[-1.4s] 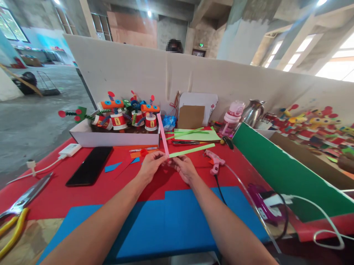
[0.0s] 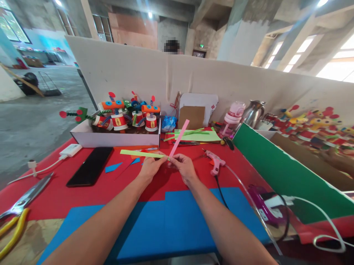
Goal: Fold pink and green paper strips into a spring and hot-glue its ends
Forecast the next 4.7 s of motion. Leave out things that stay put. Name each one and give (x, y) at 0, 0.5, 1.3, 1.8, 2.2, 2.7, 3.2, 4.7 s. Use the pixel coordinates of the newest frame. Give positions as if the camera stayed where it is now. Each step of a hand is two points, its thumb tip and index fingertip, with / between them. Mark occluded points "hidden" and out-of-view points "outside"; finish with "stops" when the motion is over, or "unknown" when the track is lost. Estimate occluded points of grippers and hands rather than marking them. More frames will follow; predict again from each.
joined pink and green paper strips: (170, 158) (174, 155) (170, 155) (168, 157) (169, 157) (179, 155) (171, 156) (168, 157)
left hand: (169, 156)/(167, 160) (161, 149)/(158, 154) (172, 158)/(170, 158) (169, 157)/(167, 159) (169, 156)/(166, 158) (143, 139)/(142, 143) (172, 157)/(170, 158) (171, 160)/(169, 160)
right hand: (169, 157)/(171, 160) (172, 154)/(175, 158) (171, 156)/(170, 156) (168, 158)/(168, 159) (168, 159)/(171, 158) (177, 153)/(180, 156) (171, 157)/(171, 157) (169, 158)/(171, 157)

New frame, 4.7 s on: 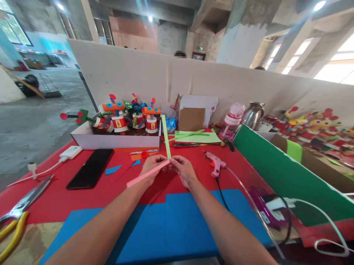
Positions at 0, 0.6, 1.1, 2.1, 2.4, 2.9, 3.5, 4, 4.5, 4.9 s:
right hand: (170, 159)/(171, 159) (171, 157)/(172, 158) (169, 159)/(169, 160) (169, 160)/(169, 163) (168, 160)/(169, 163) (168, 161)/(169, 161) (168, 160)/(169, 161) (170, 159)/(171, 160) (170, 158)/(170, 160) (183, 149)/(182, 157)

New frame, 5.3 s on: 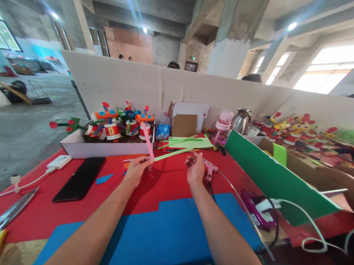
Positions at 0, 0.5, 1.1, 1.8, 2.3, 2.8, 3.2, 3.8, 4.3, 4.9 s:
joined pink and green paper strips: (154, 159) (162, 166) (161, 166) (165, 162) (162, 167) (164, 164) (162, 165) (161, 164) (158, 162) (162, 165)
left hand: (156, 159)/(153, 162) (164, 167)/(162, 169) (161, 167)/(161, 168) (165, 166)/(165, 165) (162, 168)/(161, 169) (165, 167)/(164, 166) (164, 166)/(162, 168) (162, 164)/(160, 166) (159, 162)/(156, 164) (164, 165)/(161, 167)
right hand: (198, 150)/(191, 154) (165, 166)/(165, 165) (163, 165)/(163, 165) (166, 162)/(166, 162) (161, 168)/(161, 167) (164, 163)/(164, 165) (163, 165)/(164, 166) (168, 160)/(169, 163) (179, 155)/(180, 159) (164, 165)/(163, 166)

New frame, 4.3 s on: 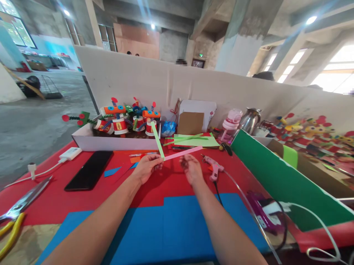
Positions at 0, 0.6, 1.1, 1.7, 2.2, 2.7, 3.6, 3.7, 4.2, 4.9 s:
joined pink and green paper strips: (164, 158) (168, 162) stops
left hand: (165, 159)/(162, 161) (170, 162)/(167, 164) (170, 164)/(168, 164) (171, 162)/(169, 162) (170, 162)/(166, 164) (170, 162)/(168, 164) (169, 161)/(168, 162) (171, 162)/(169, 164) stops
right hand: (185, 153)/(185, 157) (170, 162)/(169, 163) (168, 163)/(169, 162) (171, 160)/(173, 162) (169, 162)/(167, 162) (168, 162)/(168, 162) stops

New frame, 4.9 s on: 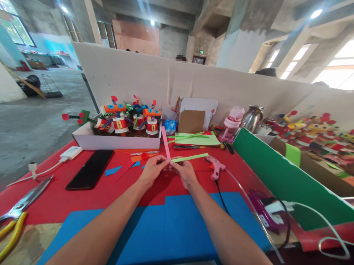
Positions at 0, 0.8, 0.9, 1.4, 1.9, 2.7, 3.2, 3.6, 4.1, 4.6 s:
joined pink and green paper strips: (170, 160) (162, 155) (160, 154) (167, 160) (168, 160) (169, 161) (173, 158) (169, 160) stops
left hand: (172, 159)/(169, 164) (164, 155)/(160, 158) (164, 154)/(160, 157) (170, 160)/(167, 163) (170, 163)/(168, 163) (170, 163)/(169, 163) (172, 163)/(172, 161) (171, 161)/(168, 162) stops
right hand: (170, 161)/(171, 162) (198, 148)/(196, 150) (203, 148)/(200, 149) (171, 161)/(171, 162) (170, 162)/(170, 160) (169, 161)/(169, 159) (174, 158)/(174, 157) (169, 161)/(170, 161) (169, 162)/(170, 163) (171, 160)/(171, 161)

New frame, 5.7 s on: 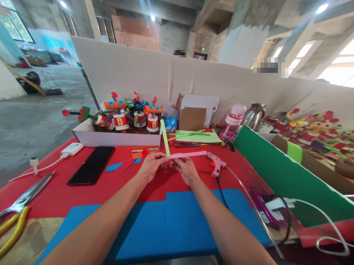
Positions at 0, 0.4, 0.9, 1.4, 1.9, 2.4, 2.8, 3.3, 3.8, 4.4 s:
joined pink and green paper strips: (169, 156) (170, 158) (174, 155) (170, 156) (172, 156) (173, 157) (176, 156) (170, 156) stops

